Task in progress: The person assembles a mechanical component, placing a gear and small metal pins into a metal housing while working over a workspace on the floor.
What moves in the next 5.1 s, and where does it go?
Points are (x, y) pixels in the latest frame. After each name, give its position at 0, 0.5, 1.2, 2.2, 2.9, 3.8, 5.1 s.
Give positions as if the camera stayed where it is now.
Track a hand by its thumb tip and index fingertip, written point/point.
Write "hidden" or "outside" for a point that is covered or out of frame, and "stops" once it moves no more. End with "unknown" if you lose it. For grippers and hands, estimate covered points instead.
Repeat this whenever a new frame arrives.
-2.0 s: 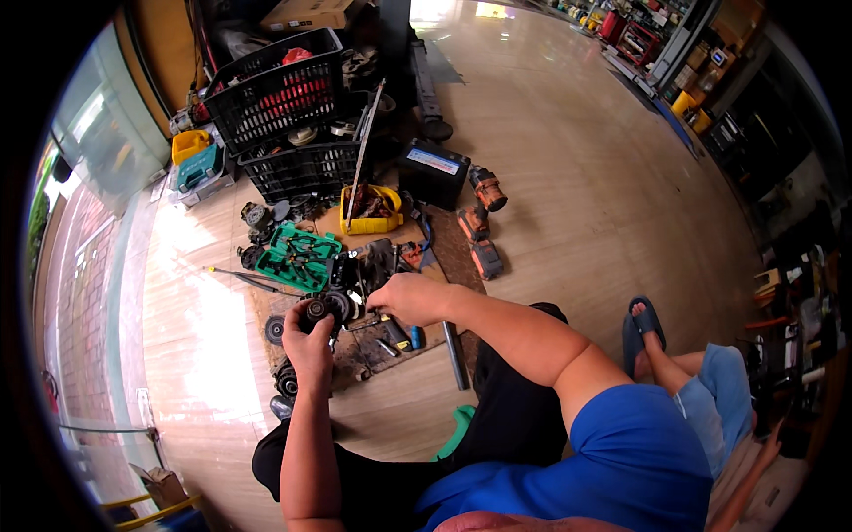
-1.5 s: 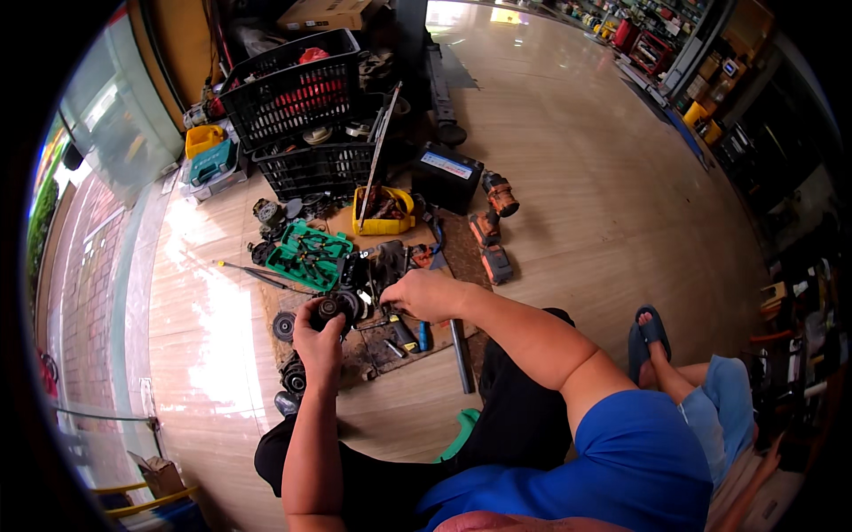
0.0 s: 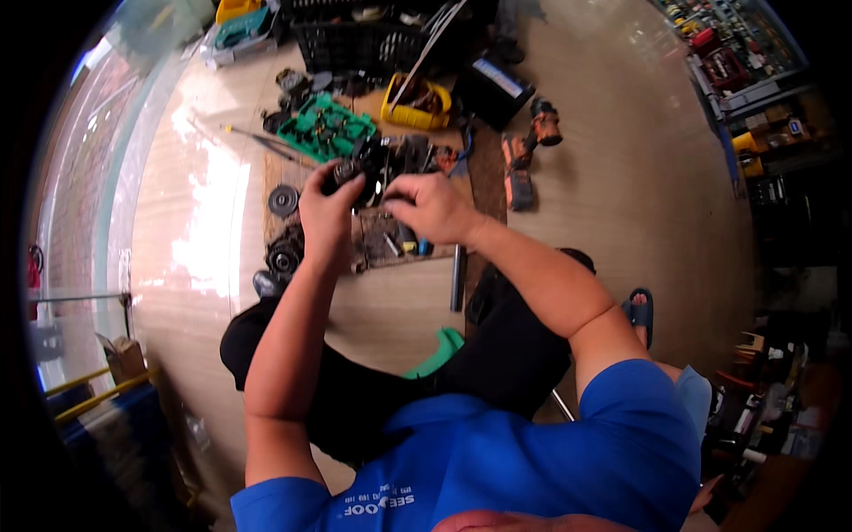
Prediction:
black gear-like rotor with bearing: (350, 176) (355, 179) (300, 153) (282, 162) (327, 171) (375, 185) (382, 191)
small thin metal pin: (387, 199) (394, 204) (430, 153) hidden hidden hidden hidden
left hand: (360, 179)/(348, 163) (357, 177)/(348, 162) (279, 151)/(288, 141) (266, 155)/(270, 149) (322, 159)/(313, 155) (378, 181)/(368, 171) (390, 188)/(381, 174)
right hand: (390, 206)/(389, 201) (393, 210)/(392, 203) (433, 157)/(432, 153) (503, 150)/(504, 145) (479, 179)/(473, 169) (406, 207)/(395, 189) (425, 189)/(410, 179)

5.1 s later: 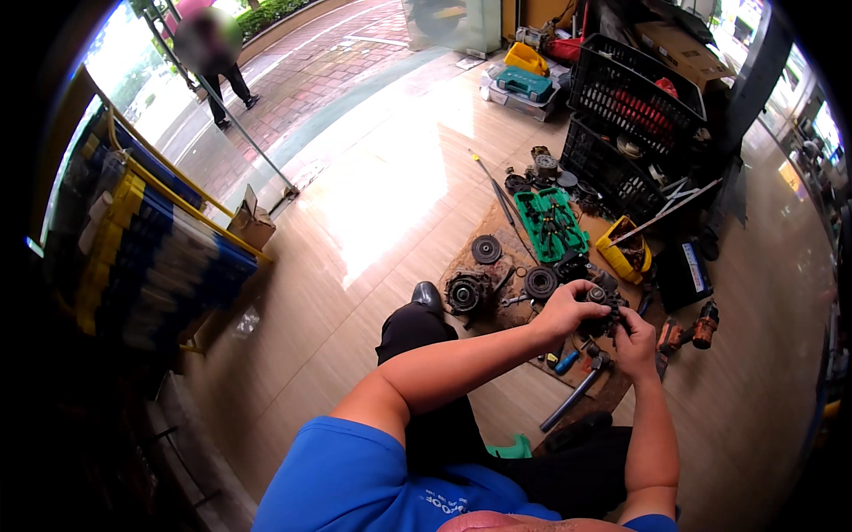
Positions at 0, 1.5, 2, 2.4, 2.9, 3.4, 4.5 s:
black gear-like rotor with bearing: (596, 307) (591, 285) (588, 286) (582, 284) (568, 282) (562, 261) (636, 329)
left hand: (605, 310)/(602, 295) (593, 284)/(592, 274) (589, 284)/(590, 274) (588, 280)/(588, 272) (570, 271)/(571, 261) (561, 246)/(571, 246) (630, 321)/(641, 308)
right hand: (618, 325)/(613, 311) (619, 322)/(617, 311) (623, 321)/(621, 310) (627, 320)/(626, 307) (617, 321)/(614, 312) (601, 318)/(606, 306) (557, 301)/(531, 308)

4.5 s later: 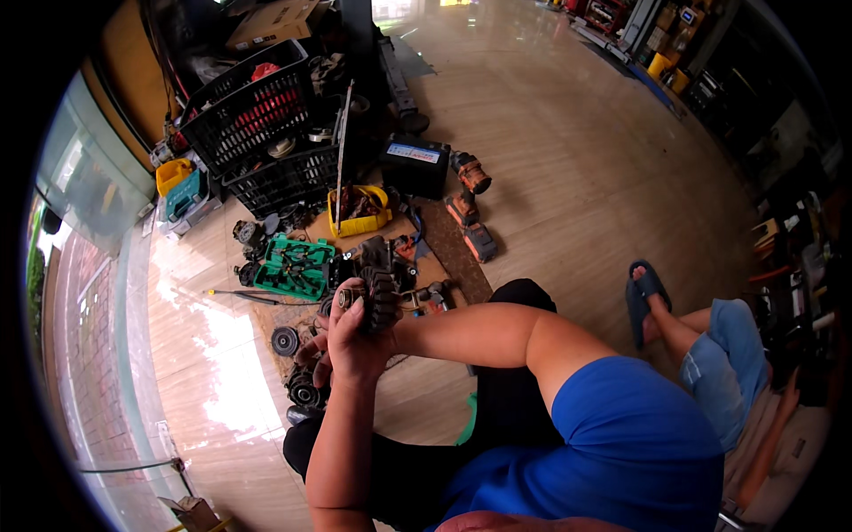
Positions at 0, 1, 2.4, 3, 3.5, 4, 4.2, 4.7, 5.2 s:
black gear-like rotor with bearing: (373, 299) (380, 298) (387, 300) (343, 305) (305, 338) (335, 326) (338, 328) (374, 387) (363, 358)
small thin metal pin: hidden hidden hidden hidden (351, 294) (372, 334) (381, 348) (400, 380) hidden
left hand: (356, 306)/(359, 279) (364, 307)/(367, 279) (377, 308)/(378, 281) (329, 307)/(327, 289) (302, 334)/(297, 328) (337, 324)/(328, 315) (345, 328)/(335, 318) (374, 390)/(366, 375) (372, 359)/(358, 346)
right hand: (324, 342)/(324, 364) (322, 349)/(323, 370) (334, 354)/(336, 373) (334, 357)/(339, 373) (354, 294)/(351, 292) (357, 318)/(346, 316) (369, 316)/(354, 314) (411, 383)/(407, 381) (394, 348)/(398, 345)

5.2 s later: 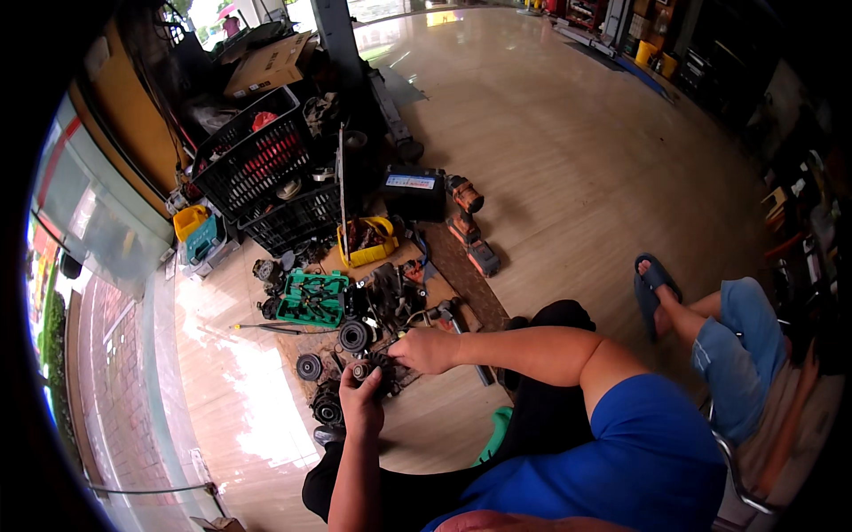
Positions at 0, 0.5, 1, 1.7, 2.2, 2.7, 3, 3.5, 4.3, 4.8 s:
black gear-like rotor with bearing: (373, 372) (357, 371) (349, 363) (343, 364) (343, 360) (342, 361) (341, 362) (340, 362) (347, 361) (340, 359)
small thin metal pin: hidden hidden hidden hidden hidden hidden hidden (415, 278) (417, 304) hidden
left hand: (380, 373)/(368, 362) (354, 363)/(353, 354) (340, 358)/(342, 352) (332, 360)/(337, 353) (329, 357)/(333, 348) (328, 358)/(332, 350) (323, 354)/(333, 349) (329, 355)/(331, 350) (340, 351)/(338, 348) (328, 352)/(331, 349)
right hand: (399, 362)/(403, 359) (398, 339)/(394, 335) (405, 327)/(397, 319) (386, 332)/(383, 331) (402, 313)/(399, 312) (411, 317)/(403, 316) (410, 308)/(399, 307) (424, 280)/(416, 276) (426, 305)/(417, 301) (433, 303)/(426, 300)

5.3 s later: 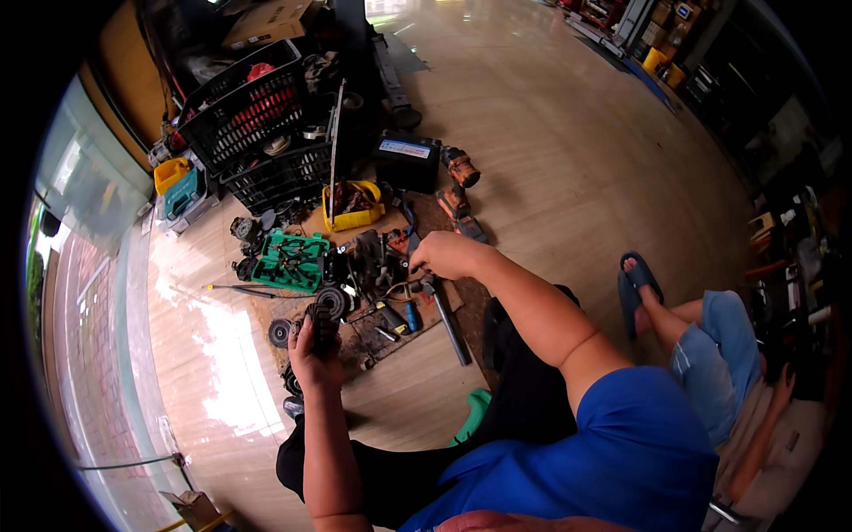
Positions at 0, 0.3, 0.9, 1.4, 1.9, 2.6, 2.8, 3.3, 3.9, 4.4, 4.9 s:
black gear-like rotor with bearing: (319, 330) (320, 331) (326, 330) (301, 330) (284, 331) (279, 334) (278, 334) (270, 337) (269, 339) (276, 337) (318, 330)
small thin metal pin: hidden hidden hidden (411, 273) (422, 257) (436, 244) (443, 233) (458, 219) (470, 213) (478, 207) (443, 241)
left hand: (305, 320)/(310, 315) (304, 319)/(309, 316) (312, 320)/(312, 314) (283, 323)/(291, 314) (265, 328)/(275, 317) (258, 332)/(268, 322) (259, 331)/(267, 322) (252, 336)/(261, 326) (249, 337)/(257, 328) (258, 334)/(265, 325) (315, 328)/(307, 317)
right hand: (431, 263)/(414, 267) (434, 261)/(415, 267) (412, 279)/(403, 274) (415, 274)/(410, 270) (427, 256)/(421, 249) (442, 245)/(438, 238) (446, 238)/(444, 230) (462, 222)/(459, 216) (476, 212)/(463, 211) (494, 210)/(476, 205) (391, 300)/(367, 270)

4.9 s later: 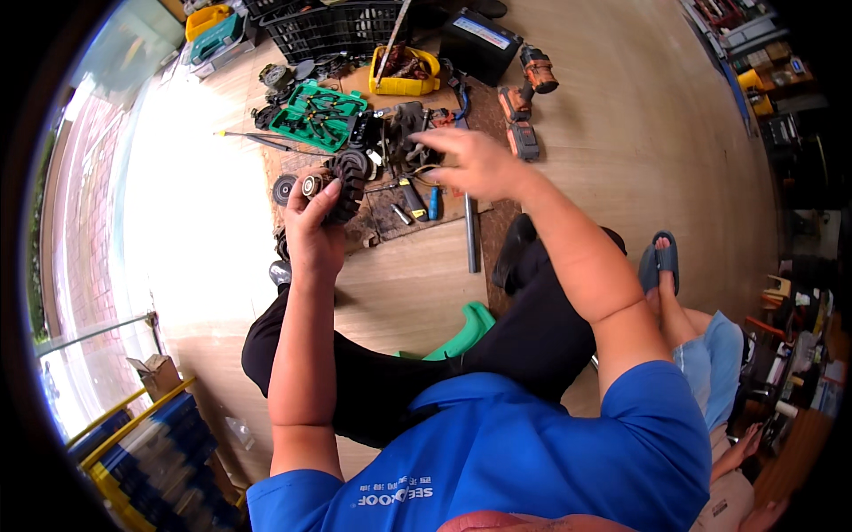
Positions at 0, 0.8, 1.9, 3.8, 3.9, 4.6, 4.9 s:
black gear-like rotor with bearing: (334, 190) (361, 196) (308, 188) (292, 184) (292, 184) (286, 184) (276, 186)
small thin metal pin: (512, 133) (400, 190) (390, 197) (397, 173) (400, 171) (442, 149) (457, 134)
left hand: (332, 187)/(325, 172) (362, 193)/(353, 176) (284, 184)/(292, 175) (262, 183)/(278, 170) (260, 183)/(277, 170) (253, 184)/(271, 175) (245, 190)/(260, 175)
right hand: (433, 177)/(415, 135) (414, 194)/(406, 186) (400, 212)/(391, 199) (400, 180)/(400, 174) (405, 178)/(405, 172) (445, 152)/(444, 147) (461, 139)/(459, 133)

